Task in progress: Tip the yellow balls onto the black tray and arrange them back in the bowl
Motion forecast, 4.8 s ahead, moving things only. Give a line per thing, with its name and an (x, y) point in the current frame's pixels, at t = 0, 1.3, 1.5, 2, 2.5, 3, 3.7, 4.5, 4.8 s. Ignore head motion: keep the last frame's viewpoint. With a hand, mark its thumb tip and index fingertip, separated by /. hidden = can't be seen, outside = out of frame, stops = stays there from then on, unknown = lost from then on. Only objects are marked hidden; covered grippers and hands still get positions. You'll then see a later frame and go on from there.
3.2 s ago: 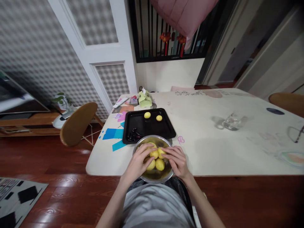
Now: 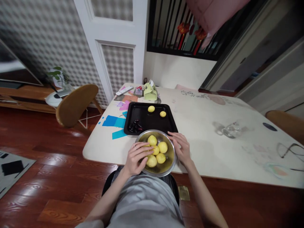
yellow ball: (163, 114) (163, 128) (160, 138) (159, 141) (160, 143) (163, 141) stops
left hand: (147, 158)/(155, 153) (148, 158)/(156, 153) (148, 157)/(156, 153) (147, 157)/(156, 153) (146, 156)/(155, 153) (146, 156)/(155, 153) (141, 138)/(147, 132) (151, 113)/(155, 108) (152, 113)/(158, 108)
right hand: (173, 140)/(167, 137) (163, 132)/(159, 123) (161, 142)/(157, 133) (160, 146)/(155, 136) (161, 148)/(158, 136) (163, 152)/(158, 145) (170, 156)/(163, 145) stops

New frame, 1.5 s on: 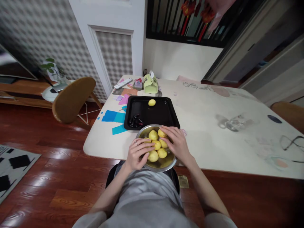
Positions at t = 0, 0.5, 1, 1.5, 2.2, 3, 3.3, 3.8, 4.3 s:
oval yellow ball: (152, 103) (152, 103) (152, 103) (152, 103) (152, 103) (152, 102) (154, 103) (156, 135) (153, 138)
left hand: (149, 153)/(157, 149) (149, 153)/(157, 149) (148, 151)/(156, 148) (147, 151)/(157, 148) (141, 134)/(148, 128) (151, 107)/(156, 102) (153, 107)/(159, 101) (156, 140)/(163, 130) (153, 145)/(157, 134)
right hand: (162, 138)/(159, 128) (161, 141)/(156, 131) (162, 143)/(160, 131) (164, 147)/(160, 140) (171, 151)/(165, 140) stops

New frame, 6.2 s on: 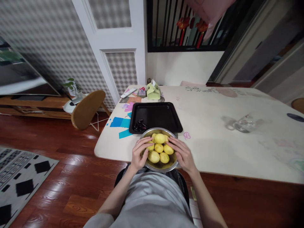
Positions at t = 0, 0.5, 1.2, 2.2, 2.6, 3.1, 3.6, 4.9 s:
long dark grape: hidden hidden hidden hidden hidden (139, 126) (155, 143) (155, 145)
left hand: (148, 149)/(154, 146) (148, 149)/(155, 147) (146, 147)/(152, 144) (145, 129)/(149, 127) (146, 127)/(149, 129) (143, 126)/(146, 125) (151, 150)/(158, 147) (138, 133)/(140, 130)

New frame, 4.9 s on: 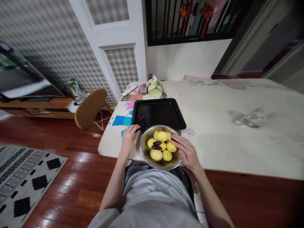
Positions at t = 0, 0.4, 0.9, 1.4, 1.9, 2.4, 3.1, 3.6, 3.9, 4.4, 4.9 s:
long dark grape: hidden hidden (142, 129) (147, 132) (167, 149) (166, 150) stops
long dark grape: hidden hidden hidden hidden hidden hidden hidden hidden (145, 125) (168, 142) (168, 143)
left hand: (140, 131)/(141, 128) (139, 132)/(141, 128) (139, 130)/(143, 129) (143, 136)/(146, 136) (165, 154)/(171, 156) (164, 154)/(168, 155) (142, 125)/(145, 125) (142, 125)/(145, 125) (145, 123)/(148, 123) (165, 147)/(172, 146) (170, 148)/(171, 144)

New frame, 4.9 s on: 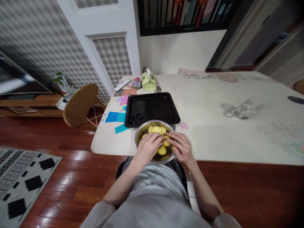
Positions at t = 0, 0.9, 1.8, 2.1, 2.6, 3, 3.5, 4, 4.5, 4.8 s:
long dark grape: hidden hidden (137, 115) (139, 116) (156, 129) (161, 138) stops
left hand: (164, 142)/(165, 138) (135, 130)/(139, 129) (138, 130)/(139, 121) (137, 130)/(138, 121) (139, 138)/(143, 125) (139, 138)/(143, 126) (138, 137)/(143, 126) (134, 129)/(135, 121) (138, 127)/(137, 122) (137, 128)/(137, 121)
right hand: (172, 146)/(165, 139) (172, 148)/(165, 141) (142, 119)/(139, 117) (142, 118)/(140, 118) (162, 132)/(154, 129) (168, 139)/(162, 138) (168, 138)/(162, 135) (170, 142)/(164, 139) (174, 143)/(168, 139) (174, 143)/(168, 140)

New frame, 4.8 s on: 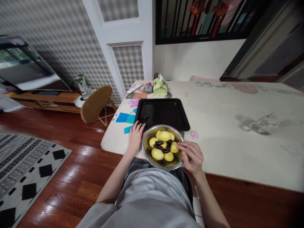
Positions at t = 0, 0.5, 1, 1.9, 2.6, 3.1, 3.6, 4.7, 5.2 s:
long dark grape: (144, 125) (144, 126) (157, 138) (163, 146) stops
long dark grape: hidden hidden hidden (144, 118) (143, 118) (155, 137) stops
left hand: (145, 131)/(146, 124) (144, 131)/(145, 122) (155, 148)/(162, 140) (143, 126)/(146, 122) (140, 122)/(144, 116) (156, 141)/(156, 132) (155, 141)/(157, 137) (146, 129)/(149, 126) (146, 129)/(149, 125)

